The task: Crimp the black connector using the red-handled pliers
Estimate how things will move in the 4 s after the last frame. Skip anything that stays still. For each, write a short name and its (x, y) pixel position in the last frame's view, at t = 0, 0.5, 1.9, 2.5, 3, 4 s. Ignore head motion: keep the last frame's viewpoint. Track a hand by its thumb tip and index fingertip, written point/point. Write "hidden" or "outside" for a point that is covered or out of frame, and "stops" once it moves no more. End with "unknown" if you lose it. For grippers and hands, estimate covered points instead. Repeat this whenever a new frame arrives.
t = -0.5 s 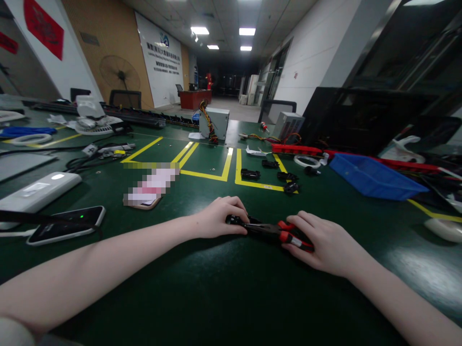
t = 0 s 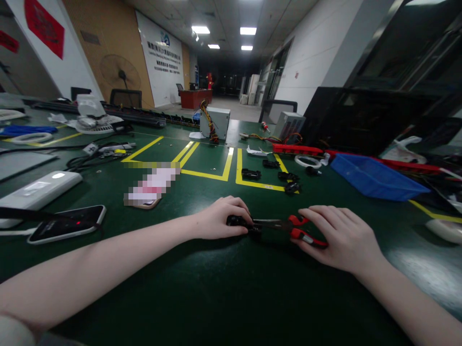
red-handled pliers: (292, 228) (289, 229) (287, 224) (285, 224) (284, 229) (283, 233)
black connector with bundled cable: (244, 224) (246, 222) (246, 223) (245, 224) (247, 232) (248, 232)
left hand: (246, 232)/(252, 227) (235, 219)/(255, 205) (255, 243)/(255, 201) (254, 243)/(258, 208) (255, 253)/(265, 218) (256, 252)/(266, 218)
right hand: (296, 232)/(297, 213) (297, 232)/(297, 212) (293, 228)/(297, 210) (291, 232)/(291, 213) (289, 237)/(288, 217) (290, 241)/(289, 224)

